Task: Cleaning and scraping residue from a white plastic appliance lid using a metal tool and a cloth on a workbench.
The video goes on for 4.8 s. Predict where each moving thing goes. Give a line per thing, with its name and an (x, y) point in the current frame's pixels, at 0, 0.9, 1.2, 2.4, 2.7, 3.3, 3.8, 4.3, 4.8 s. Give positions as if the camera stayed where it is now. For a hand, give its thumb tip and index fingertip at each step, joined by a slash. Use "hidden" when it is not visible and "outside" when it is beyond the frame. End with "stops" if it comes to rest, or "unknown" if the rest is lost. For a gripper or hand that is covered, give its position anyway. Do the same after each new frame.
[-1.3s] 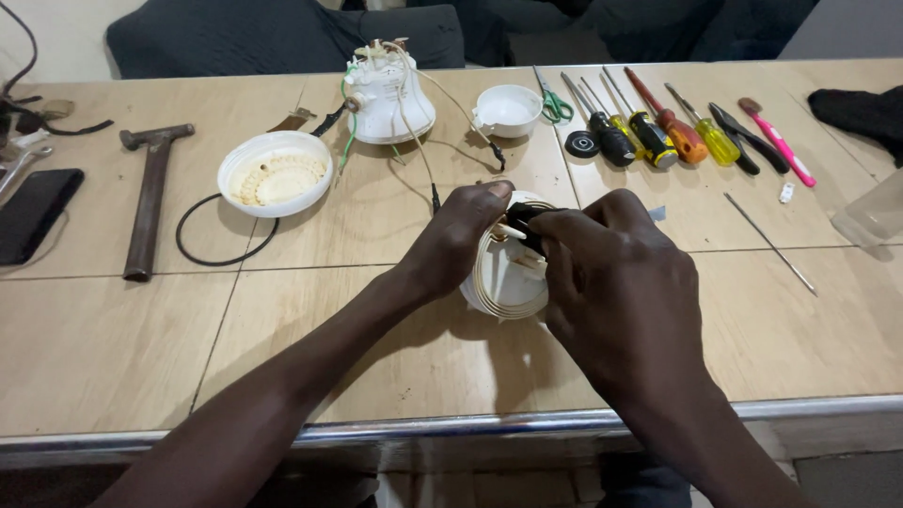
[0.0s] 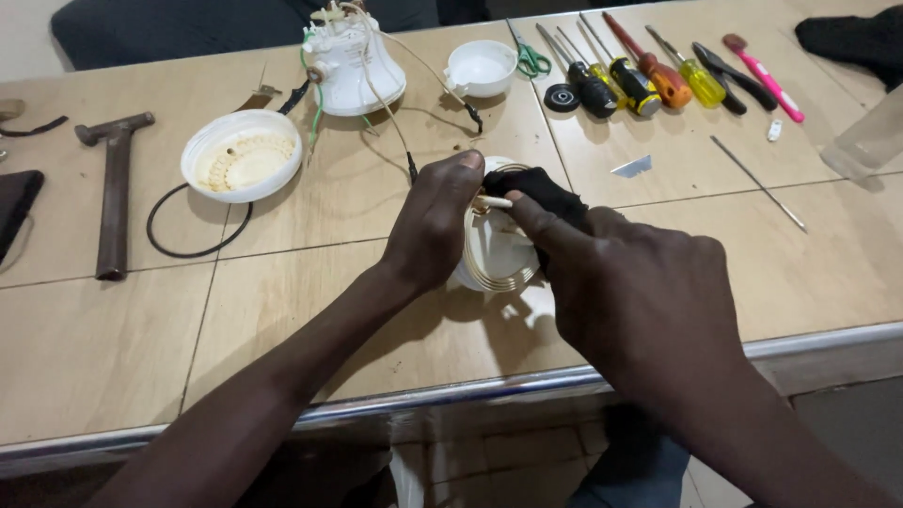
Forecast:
white round plastic appliance lid: (497, 233) (512, 222) (516, 222) (513, 196) (521, 184) (515, 177) (511, 178) (518, 175) (517, 173)
black cleaning cloth: (543, 202) (593, 224) stops
thin metal scraping rod: hidden hidden hidden (714, 167) (576, 90) (600, 59) (585, 86) (593, 100) (592, 119)
left hand: (477, 162)/(461, 198) (481, 209)/(474, 183) (494, 213)/(483, 197) (469, 154)/(511, 151) (491, 109)/(527, 128) (491, 106)/(512, 134) (487, 108)/(509, 141) (489, 106)/(487, 149) (478, 131)/(476, 158)
right hand: (575, 276)/(510, 194) (552, 336)/(517, 234) (543, 346)/(518, 248) (784, 183)/(714, 172) (577, 72)/(534, 90) (535, 108)/(542, 108) (525, 126)/(535, 119) (527, 148)/(533, 143) (519, 150)/(542, 154)

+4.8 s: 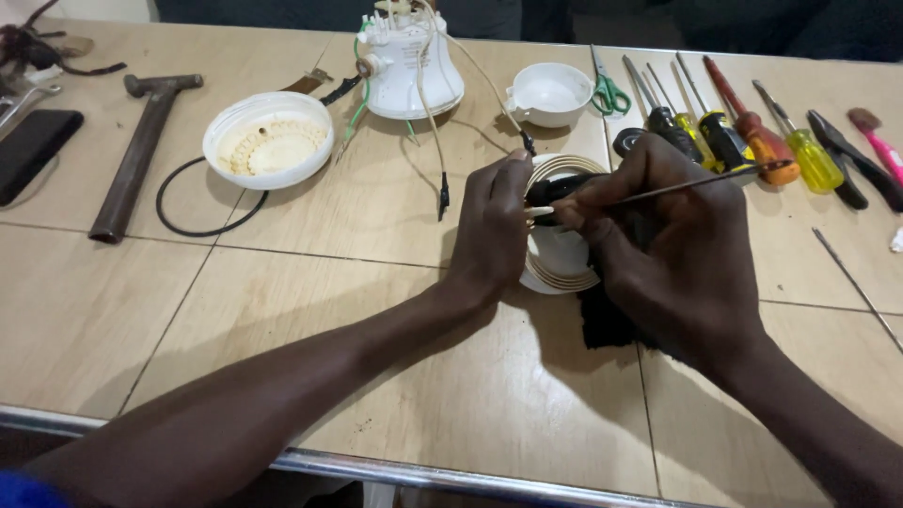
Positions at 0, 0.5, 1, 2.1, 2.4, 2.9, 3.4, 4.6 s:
white round plastic appliance lid: (559, 226) (565, 227) (563, 229) (568, 237) (566, 239) (558, 253) (568, 244) (577, 240)
thin metal scraping rod: (669, 188) (680, 189) (657, 243) (673, 195) (647, 228) (670, 276) (776, 183) (724, 188)
left hand: (524, 166)/(513, 197) (522, 159)/(522, 199) (535, 165)/(538, 203) (536, 174)/(544, 205) (538, 169)/(557, 203) (550, 196)/(560, 184) (556, 158)/(562, 188) (573, 155)/(552, 200)
right hand: (565, 204)/(593, 216) (563, 207)/(587, 215) (586, 220)/(598, 237) (578, 215)/(627, 226) (597, 225)/(627, 245) (576, 224)/(589, 244) (625, 185)/(681, 183) (602, 216)/(634, 212)

